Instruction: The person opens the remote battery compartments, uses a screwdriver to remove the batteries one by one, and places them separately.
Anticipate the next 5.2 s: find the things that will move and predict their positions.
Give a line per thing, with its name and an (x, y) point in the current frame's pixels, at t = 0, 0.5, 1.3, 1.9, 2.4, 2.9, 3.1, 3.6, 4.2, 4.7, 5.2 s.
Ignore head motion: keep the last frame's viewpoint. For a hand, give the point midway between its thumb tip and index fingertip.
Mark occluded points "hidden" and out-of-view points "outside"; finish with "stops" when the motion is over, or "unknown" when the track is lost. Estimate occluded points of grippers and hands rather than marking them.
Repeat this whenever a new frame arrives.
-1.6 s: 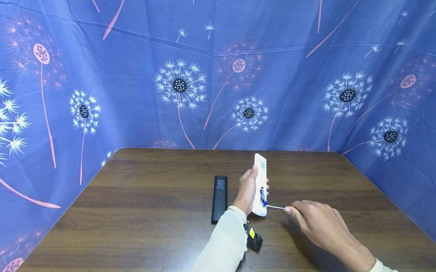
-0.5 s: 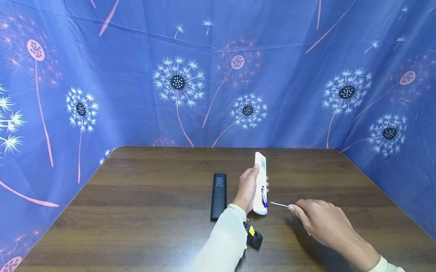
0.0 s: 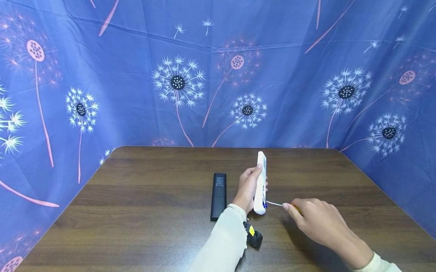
yellow-handled screwdriver: (292, 208) (289, 207) (287, 205) (285, 203) (285, 204) (286, 203) (286, 202) (286, 200) (287, 199) (287, 196) (286, 195)
blue battery: (265, 201) (267, 203) (271, 202) (270, 202) (282, 201) stops
right hand: (295, 213) (292, 211) (290, 211) (288, 208) (291, 210) (291, 208) (291, 207) (287, 203) stops

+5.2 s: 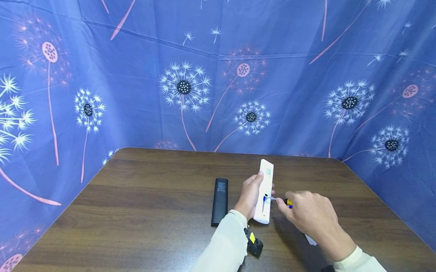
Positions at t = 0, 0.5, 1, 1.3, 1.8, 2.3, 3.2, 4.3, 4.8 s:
yellow-handled screwdriver: (288, 202) (287, 204) (287, 205) (288, 206) (289, 207) (291, 207) (292, 209) (295, 209) (296, 210)
blue battery: (264, 203) (267, 204) (268, 204) (268, 205) (271, 208) (274, 211) (271, 211) (278, 213) (279, 213)
right hand: (291, 207) (290, 207) (288, 207) (289, 208) (292, 210) (294, 211) (295, 213) (300, 214) (301, 215)

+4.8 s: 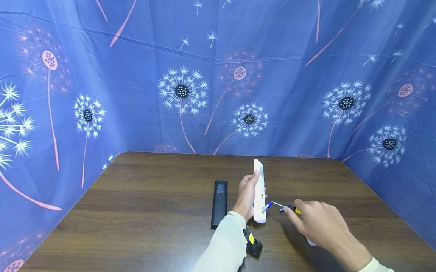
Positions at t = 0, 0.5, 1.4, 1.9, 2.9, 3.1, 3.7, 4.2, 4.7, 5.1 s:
yellow-handled screwdriver: (295, 210) (295, 211) (296, 213) (294, 214) (296, 206) (295, 204) (292, 198) (292, 199) (298, 202) (301, 201)
blue battery: (268, 207) (268, 207) (273, 218) (309, 262) stops
right hand: (299, 215) (299, 216) (298, 217) (297, 217) (298, 211) (298, 209) (297, 205) (298, 203) (302, 204) (306, 203)

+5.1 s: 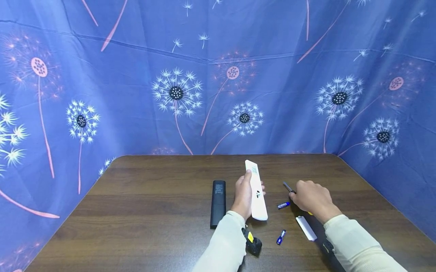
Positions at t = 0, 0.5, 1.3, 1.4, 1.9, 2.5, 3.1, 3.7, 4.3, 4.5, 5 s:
white remote control: (256, 190) (256, 190) (255, 190) (256, 190) (258, 190) (264, 194) (265, 197) (267, 198) (267, 199) stops
left hand: (256, 173) (256, 173) (256, 173) (256, 173) (257, 173) (263, 175) (264, 179) (268, 183) (268, 180) (267, 182) (274, 179)
right hand: (303, 199) (303, 202) (302, 201) (302, 200) (294, 196) (288, 199) (283, 204) (275, 212) stops

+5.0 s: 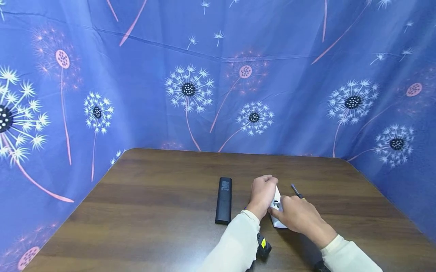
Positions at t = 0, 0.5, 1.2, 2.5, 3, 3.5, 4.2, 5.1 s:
black remote control: (224, 200) (224, 200) (224, 200) (228, 202) (231, 202) (237, 199) (250, 190) (250, 181)
left hand: (281, 179) (272, 181) (255, 178) (232, 182) (235, 191) (239, 189) (250, 176) (249, 167)
right hand: (283, 214) (282, 214) (282, 202) (251, 202) (245, 202) (246, 201) (249, 196) (248, 184)

